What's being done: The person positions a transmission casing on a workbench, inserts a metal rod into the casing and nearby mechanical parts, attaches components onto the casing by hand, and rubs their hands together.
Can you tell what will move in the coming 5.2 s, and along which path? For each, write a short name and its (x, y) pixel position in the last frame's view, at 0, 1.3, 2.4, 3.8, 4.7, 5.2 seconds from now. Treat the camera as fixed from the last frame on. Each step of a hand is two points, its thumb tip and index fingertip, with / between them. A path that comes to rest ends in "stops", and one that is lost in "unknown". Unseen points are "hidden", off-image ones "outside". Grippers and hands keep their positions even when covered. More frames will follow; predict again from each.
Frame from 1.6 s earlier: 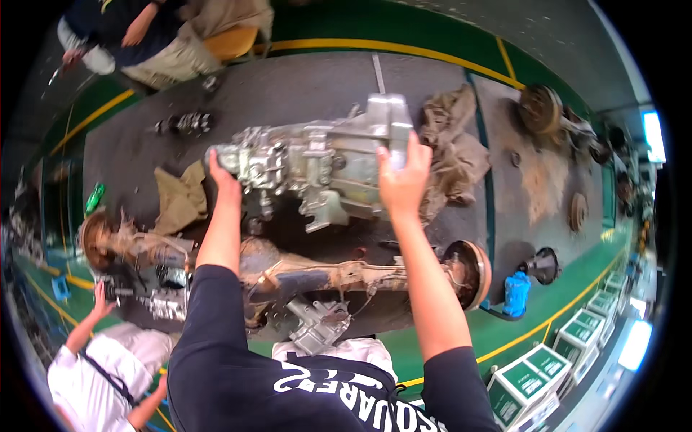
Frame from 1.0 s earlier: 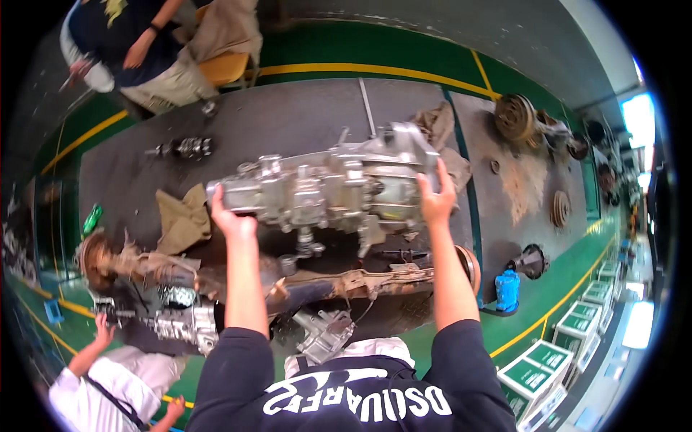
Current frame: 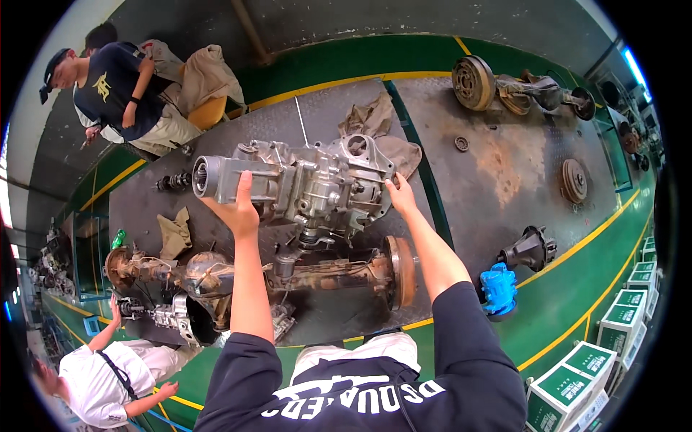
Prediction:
silver transmission casing: (308, 188) (325, 172) (365, 170) (432, 185) (435, 175) (451, 177)
left hand: (244, 171)/(213, 167) (301, 243)/(311, 233) (307, 145)/(314, 143) (444, 146)/(423, 132) (457, 132)/(440, 121) (494, 148)/(489, 139)
right hand: (386, 181)/(395, 174) (364, 144)/(363, 147) (409, 150)/(404, 157) (472, 202)/(459, 192) (468, 196)/(455, 190) (458, 217)/(457, 209)

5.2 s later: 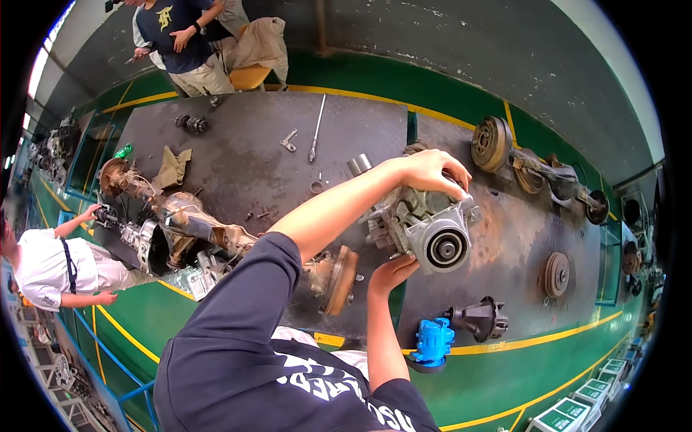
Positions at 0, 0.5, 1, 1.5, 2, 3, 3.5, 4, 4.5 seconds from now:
silver transmission casing: (419, 216) (438, 225) (456, 218) (455, 216) (454, 221) (438, 204) stops
long screwdriver with dark handle: (318, 130) (318, 130) (318, 130) (318, 130) (323, 133) (422, 322) (418, 329) (429, 329) (440, 329)
left hand: (460, 199)/(463, 192) (488, 220)/(490, 215) (500, 203)/(501, 201) (475, 147)/(480, 139) (322, 155)/(313, 153) (363, 352)/(358, 343) (368, 378)/(369, 367) (386, 390)/(376, 373) (406, 386)/(392, 376)
right hand: (411, 255)/(416, 249) (420, 254)/(423, 249) (460, 264)/(470, 262) (491, 202)/(505, 181) (497, 215)/(516, 191) (429, 300)/(409, 289) (430, 295)/(414, 304) (444, 289)/(427, 298) (447, 289)/(435, 303)

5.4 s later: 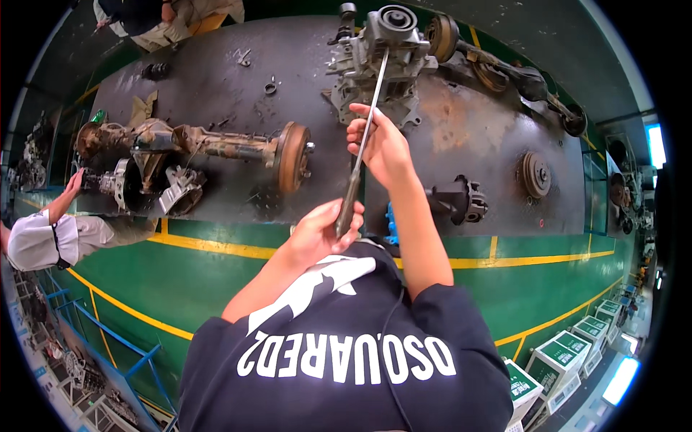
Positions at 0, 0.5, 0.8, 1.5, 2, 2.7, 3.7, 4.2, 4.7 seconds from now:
long screwdriver with dark handle: (364, 144) (362, 134) (379, 130) (412, 193) (413, 198) (396, 135) (461, 141) (468, 174) (467, 214)
left hand: (339, 202)/(360, 210) (340, 205)/(355, 205) (321, 226)/(324, 229) (390, 194)/(405, 203) (405, 182)/(407, 196) (402, 145)/(409, 158) (437, 135)/(447, 141) (445, 165)/(450, 171) (453, 147)/(462, 139)
right hand: (377, 115)/(356, 113) (345, 170)/(346, 183) (373, 179)/(373, 195) (396, 241)/(393, 226) (406, 231)/(401, 231) (395, 183)/(404, 184) (448, 176)/(450, 174) (466, 214)/(462, 218) (456, 276)/(441, 269)

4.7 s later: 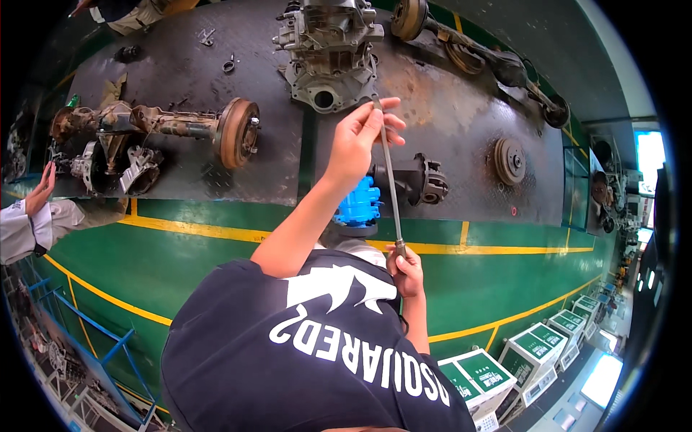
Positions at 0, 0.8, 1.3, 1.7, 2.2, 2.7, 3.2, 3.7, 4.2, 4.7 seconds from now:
long screwdriver with dark handle: (390, 184) (398, 188) (371, 181) (323, 185) (373, 236) (405, 258) (414, 255) (404, 218) (404, 229) (415, 235)
left hand: (379, 111)/(395, 103) (367, 140)/(379, 142) (320, 125)/(340, 127) (272, 150)/(285, 147) (343, 190)/(351, 193) (377, 224)/(382, 227) (387, 225)/(392, 227) (387, 217)/(386, 220) (378, 220)/(382, 215) (383, 224)/(383, 221)
right hand: (400, 258)/(385, 250) (416, 222)/(418, 217) (395, 228)/(403, 231) (367, 224)/(370, 219) (389, 269)/(393, 257) (429, 291)/(430, 280) (442, 282)/(441, 269) (428, 228)/(431, 227) (426, 241)/(425, 237) (433, 243)/(434, 246)

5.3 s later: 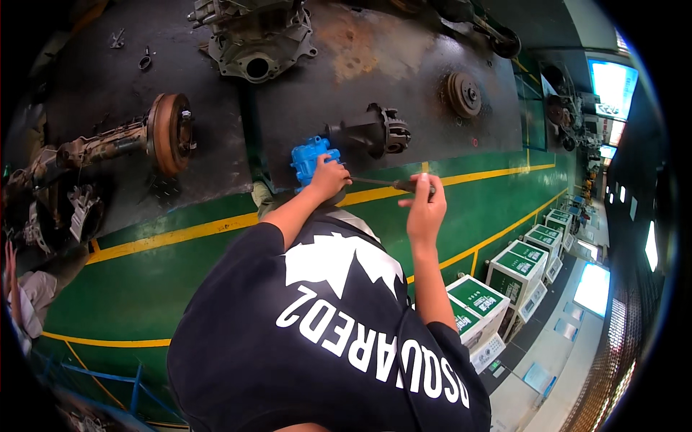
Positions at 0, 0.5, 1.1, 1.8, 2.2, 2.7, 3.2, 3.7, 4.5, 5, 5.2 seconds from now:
long screwdriver with dark handle: (384, 183) hidden hidden (437, 178) (431, 190) (435, 189) (431, 173) (454, 185) (398, 190) (420, 193) (394, 189)
left hand: (350, 182)/(346, 179) (367, 185)/(370, 178) (371, 182)/(371, 174) (421, 168)/(428, 168) (414, 179)/(423, 180) (419, 174)/(428, 170) (409, 162)/(420, 153) (415, 162)/(423, 154) (378, 234)/(362, 222) (430, 236)/(429, 216) (386, 225)/(383, 211)
right hand: (410, 178)/(413, 177) (417, 196)/(413, 194) (434, 210)/(436, 211) (446, 222)/(441, 232) (443, 231)/(437, 236) (448, 228)/(438, 230) (441, 177)/(440, 188) (457, 199)/(453, 215) (349, 220)/(345, 230) (398, 164)/(398, 168) (375, 161)/(375, 167)

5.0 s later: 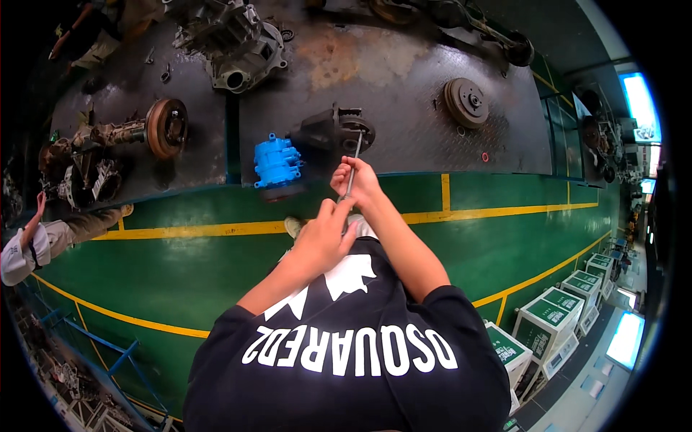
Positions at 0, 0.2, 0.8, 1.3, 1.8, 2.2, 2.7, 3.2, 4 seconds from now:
long screwdriver with dark handle: (350, 181) (322, 177) (334, 166) (348, 167) (336, 162) (275, 124) (294, 125) (287, 107) (282, 113)
left hand: (348, 227)/(349, 203) (297, 209)/(298, 195) (305, 206)/(298, 200) (327, 223)/(314, 210) (291, 203)/(285, 204) (282, 164)/(277, 176) (300, 159)/(297, 165) (270, 138)/(264, 130) (199, 90)/(199, 88)
right hand: (345, 158)/(342, 162) (325, 158)/(322, 162) (325, 155)/(321, 161) (322, 157)/(314, 163) (337, 167)/(330, 164) (374, 141)/(380, 131) (372, 131)/(369, 123) (374, 118)/(370, 117) (400, 122)/(397, 122)

